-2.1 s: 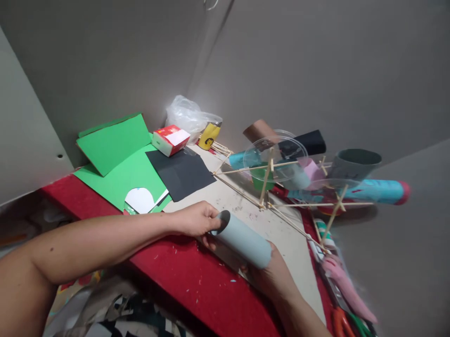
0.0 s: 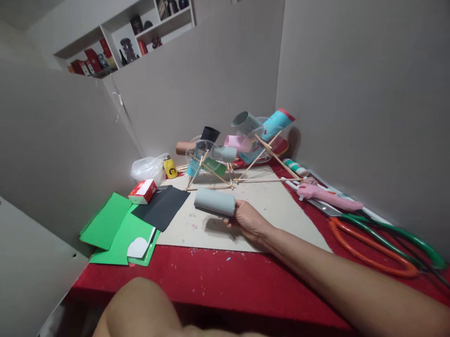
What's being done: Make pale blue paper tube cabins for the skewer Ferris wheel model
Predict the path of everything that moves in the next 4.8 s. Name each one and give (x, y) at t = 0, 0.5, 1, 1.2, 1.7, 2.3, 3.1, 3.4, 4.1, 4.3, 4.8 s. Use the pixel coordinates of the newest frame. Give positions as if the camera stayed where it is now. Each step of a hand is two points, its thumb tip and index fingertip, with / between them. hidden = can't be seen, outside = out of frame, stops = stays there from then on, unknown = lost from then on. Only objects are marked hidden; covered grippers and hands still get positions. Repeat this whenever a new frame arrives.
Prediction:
pale blue paper tube: (214, 202) (216, 204) (216, 198) (220, 195) (213, 209) (193, 198) (202, 206) (206, 206) (204, 212) stops
right hand: (222, 213)/(214, 203) (222, 216)/(214, 205) (224, 210)/(218, 201) (222, 207)/(221, 201) (217, 218)/(216, 216) (217, 200)/(216, 205) (211, 210)/(214, 213) (214, 206)/(220, 212) (208, 214)/(216, 219) (208, 213)/(217, 218) (211, 211)/(217, 215)

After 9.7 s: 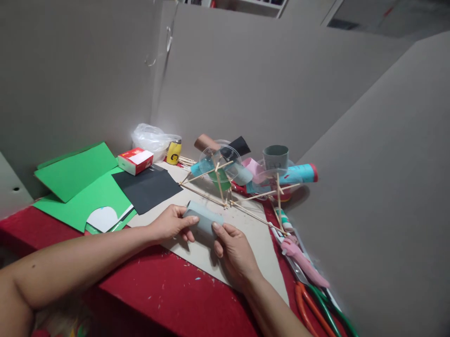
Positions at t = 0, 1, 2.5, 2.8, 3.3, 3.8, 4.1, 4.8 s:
left hand: (204, 219)/(197, 227) (197, 217)/(199, 204) (200, 210)/(200, 217) (202, 212)/(201, 219) (203, 212)/(203, 219) (205, 230)/(205, 229) (204, 233)/(205, 228) (191, 205)/(192, 195)
right hand: (213, 223)/(213, 234) (223, 219)/(223, 222) (220, 222)/(216, 234) (219, 222)/(220, 242) (220, 221)/(221, 238) (227, 217)/(226, 226) (222, 220)/(223, 226) (221, 222)/(222, 223)

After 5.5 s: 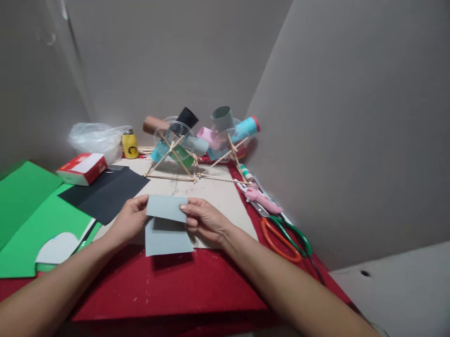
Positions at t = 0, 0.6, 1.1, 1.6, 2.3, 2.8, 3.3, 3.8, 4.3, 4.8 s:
pale blue paper tube: (168, 223) (180, 198) (176, 202) (175, 197) (171, 203) (170, 205) (170, 201) (169, 202) (166, 202) (176, 195)
left hand: (165, 209)/(166, 203) (164, 214)/(166, 187) (167, 222)/(173, 221) (165, 208)/(160, 215) (162, 206)/(150, 208) (163, 207)/(161, 205) (162, 209)/(163, 204) (158, 207)/(164, 212) (159, 211)/(162, 217) (151, 204)/(157, 196)
right hand: (180, 208)/(183, 210) (191, 194)/(191, 195) (187, 197)/(190, 197) (186, 196)/(186, 199) (180, 202)/(180, 205) (183, 201)/(184, 212) (178, 207)/(184, 215) (177, 210)/(181, 215) (176, 210)/(179, 212) (185, 198)/(192, 202)

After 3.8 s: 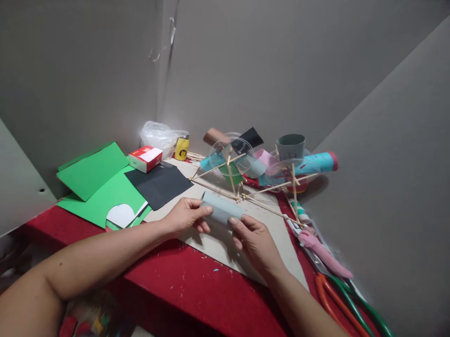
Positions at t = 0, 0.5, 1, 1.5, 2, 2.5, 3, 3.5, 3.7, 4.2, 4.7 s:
pale blue paper tube: (223, 209) (221, 207) (230, 204) (225, 207) (224, 210) (223, 212) (221, 214) (219, 229) (218, 237) (239, 213) (222, 228)
left hand: (218, 209)/(215, 216) (218, 213)/(214, 220) (210, 204)/(212, 198) (218, 210)/(214, 217) (214, 205)/(208, 213) (215, 205)/(207, 211) (210, 201)/(205, 207) (208, 210)/(207, 212) (211, 217)/(209, 220) (214, 209)/(210, 211) (214, 231)/(213, 230)
right hand: (229, 218)/(229, 225) (229, 219)/(226, 222) (241, 210)/(243, 217) (233, 216)/(233, 221) (231, 218)/(237, 231) (232, 219)/(239, 237) (239, 221)/(234, 236) (236, 231)/(231, 215) (232, 237)/(219, 231) (249, 210)/(244, 207) (232, 222)/(228, 219)

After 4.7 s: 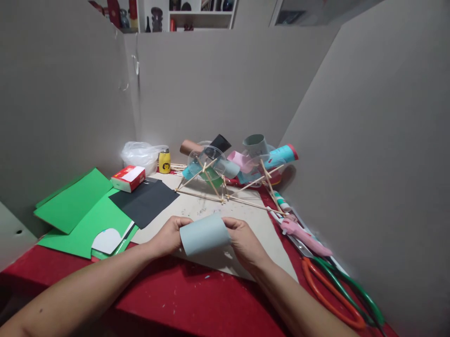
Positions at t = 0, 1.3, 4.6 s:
pale blue paper tube: (205, 235) (195, 221) (220, 241)
left hand: (197, 240)/(198, 239) (198, 219)/(201, 226) (198, 244)/(197, 251)
right hand: (212, 228)/(209, 225) (217, 224)/(212, 219) (218, 242)/(222, 244)

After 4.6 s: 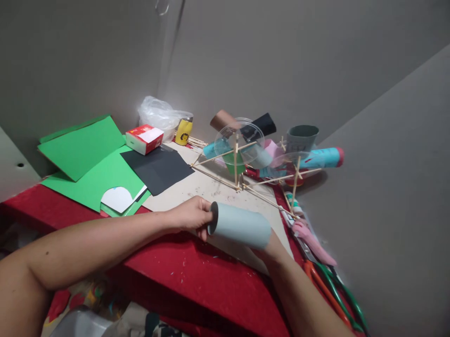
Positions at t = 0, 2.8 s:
pale blue paper tube: (240, 226) (226, 190)
left hand: (216, 223)/(216, 230) (213, 201)/(215, 205)

